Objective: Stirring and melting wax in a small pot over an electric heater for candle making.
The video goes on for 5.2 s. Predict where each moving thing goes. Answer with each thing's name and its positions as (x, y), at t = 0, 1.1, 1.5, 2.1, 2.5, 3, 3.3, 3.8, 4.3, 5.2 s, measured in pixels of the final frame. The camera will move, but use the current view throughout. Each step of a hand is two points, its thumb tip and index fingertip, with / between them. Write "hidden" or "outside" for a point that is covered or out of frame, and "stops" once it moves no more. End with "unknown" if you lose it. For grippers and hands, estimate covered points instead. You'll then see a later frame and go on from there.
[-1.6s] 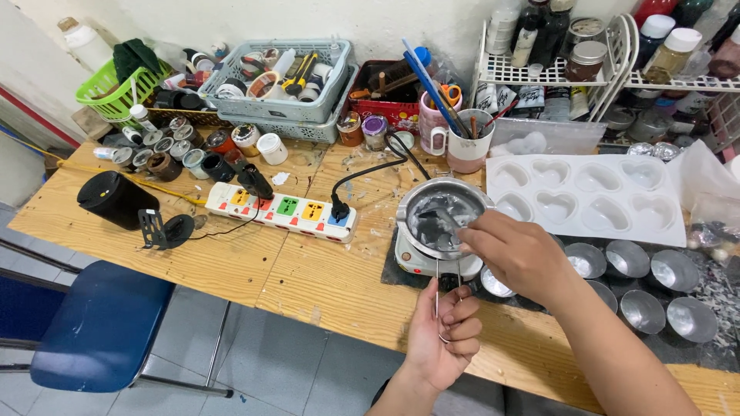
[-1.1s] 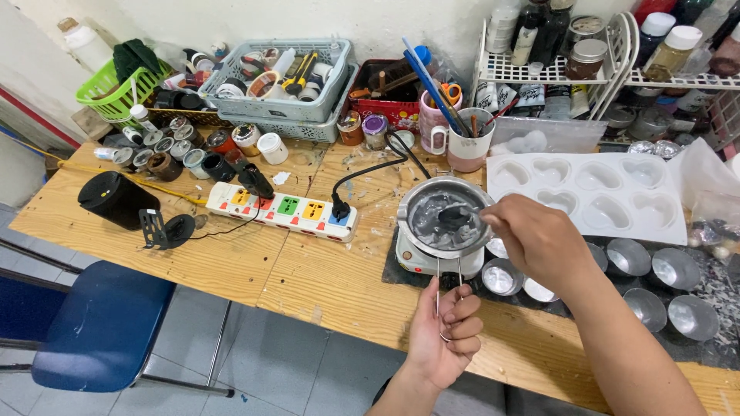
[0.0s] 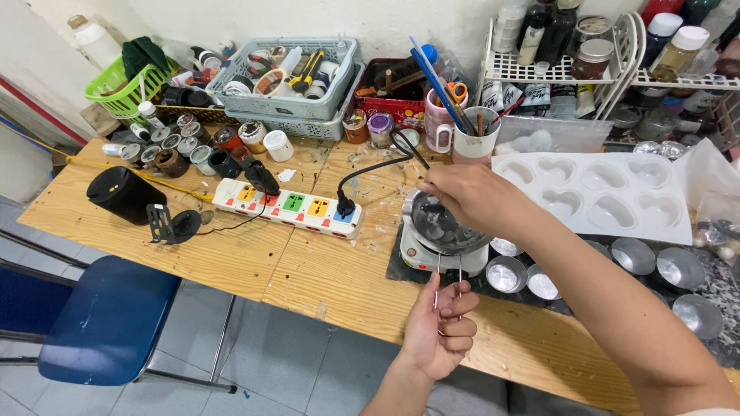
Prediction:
metal stirring spoon: (434, 206) (476, 206) (486, 193) (482, 217) (497, 218) (492, 208) (500, 225) (499, 214) (494, 221) (469, 238)
right hand: (426, 192)/(439, 189) (485, 192)/(488, 198) (512, 182)/(502, 192) (514, 208)/(501, 214) (524, 209)/(514, 214) (518, 225)/(513, 218) (522, 209)/(512, 221) (538, 199)/(520, 210) (508, 220)/(504, 220) (499, 264)/(483, 245)

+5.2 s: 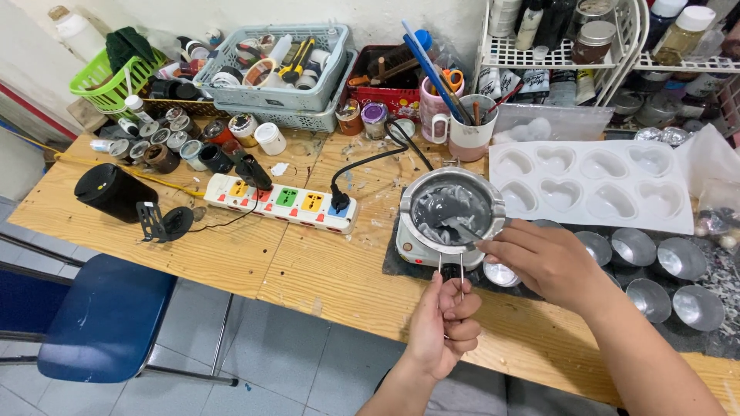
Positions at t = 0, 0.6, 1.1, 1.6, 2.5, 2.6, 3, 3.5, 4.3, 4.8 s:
metal stirring spoon: (467, 233) (477, 233) (469, 234) (474, 214) (478, 212) (481, 209) (496, 210) (493, 205) (476, 211) (479, 220)
right hand: (499, 260)/(481, 241) (508, 261)/(497, 243) (497, 259)/(484, 242) (497, 241)/(487, 222) (483, 220)/(490, 216) (488, 216)/(490, 215) (518, 194)/(506, 207) (523, 211)/(514, 208) (488, 222)/(493, 221) (487, 228)/(493, 226)

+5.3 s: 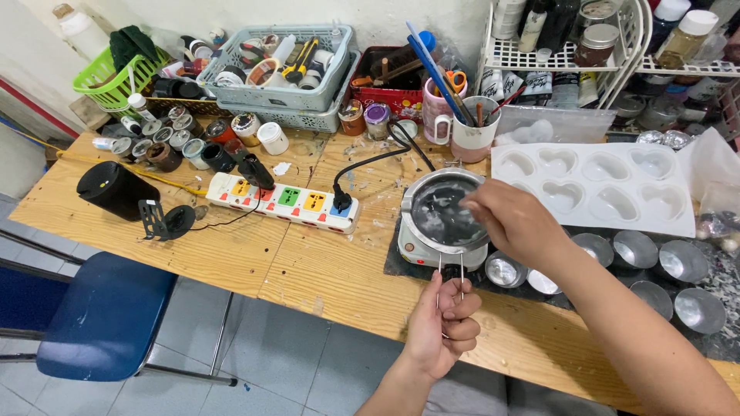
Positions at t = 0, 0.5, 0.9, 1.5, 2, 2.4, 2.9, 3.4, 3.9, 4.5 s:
metal stirring spoon: (465, 207) (485, 228) (489, 212) (499, 213) (495, 207) (489, 214) (495, 201) (492, 217) (503, 200) (490, 203)
right hand: (470, 208)/(472, 205) (499, 233)/(490, 215) (497, 238)/(502, 226) (516, 202)/(518, 212) (518, 202)/(516, 202) (520, 200)/(504, 211) (528, 203)/(519, 202) (519, 198)/(503, 212) (549, 187)/(529, 198) (506, 219)/(505, 212)

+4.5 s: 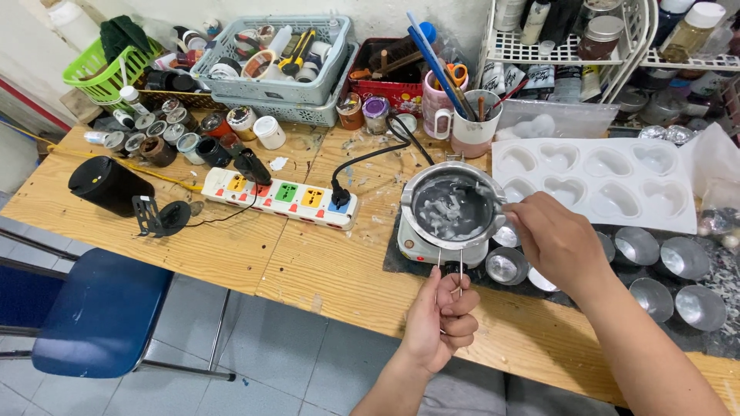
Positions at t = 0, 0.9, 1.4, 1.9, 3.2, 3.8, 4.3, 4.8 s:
metal stirring spoon: (494, 199) (505, 204) (495, 215) (502, 209) (506, 207) (509, 197) (491, 219) (505, 202)
right hand: (510, 215)/(509, 208) (543, 204)/(525, 206) (511, 209)/(513, 216) (543, 192)/(523, 205) (548, 191)/(526, 204) (561, 192)/(540, 200) (511, 207)/(499, 215) (551, 187)/(530, 199)

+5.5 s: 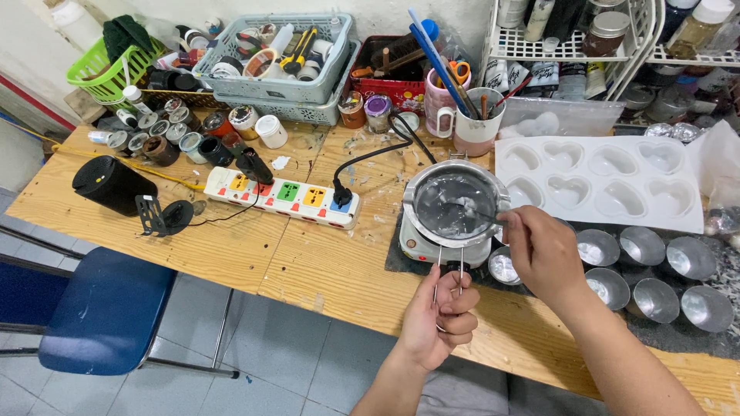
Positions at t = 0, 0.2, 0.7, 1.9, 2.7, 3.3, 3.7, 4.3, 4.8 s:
metal stirring spoon: (486, 216) (497, 211) (505, 203) (497, 209) (499, 204) (500, 209) (499, 210) (500, 205) (496, 212)
right hand: (507, 218)/(505, 219) (531, 195)/(514, 209) (553, 184)/(531, 198) (528, 197)/(527, 225) (520, 216)/(529, 229) (531, 207)/(517, 209) (548, 199)/(527, 209) (542, 215)/(533, 217) (545, 198)/(522, 210)

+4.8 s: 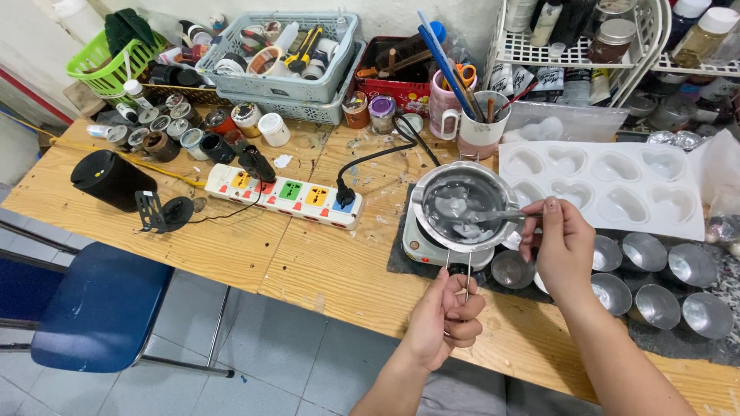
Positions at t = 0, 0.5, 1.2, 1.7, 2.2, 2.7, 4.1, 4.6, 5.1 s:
metal stirring spoon: (499, 215) (511, 201) (461, 179) (442, 225) (474, 184) (446, 172) (494, 192) (466, 196) (463, 176)
left hand: (443, 268)/(468, 293) (440, 267)/(466, 293) (434, 263)/(455, 288) (433, 263)/(453, 287) (433, 261)/(453, 286) (433, 262)/(452, 287) (445, 269)/(465, 293) (432, 264)/(453, 290) (389, 243)/(392, 234)
right hand: (549, 201)/(526, 213) (542, 217)/(536, 219) (464, 167)/(468, 165) (449, 223)/(446, 215) (476, 172)/(474, 158) (436, 155)/(445, 149) (495, 158)/(512, 164) (478, 200)/(468, 190) (472, 159)/(468, 163)

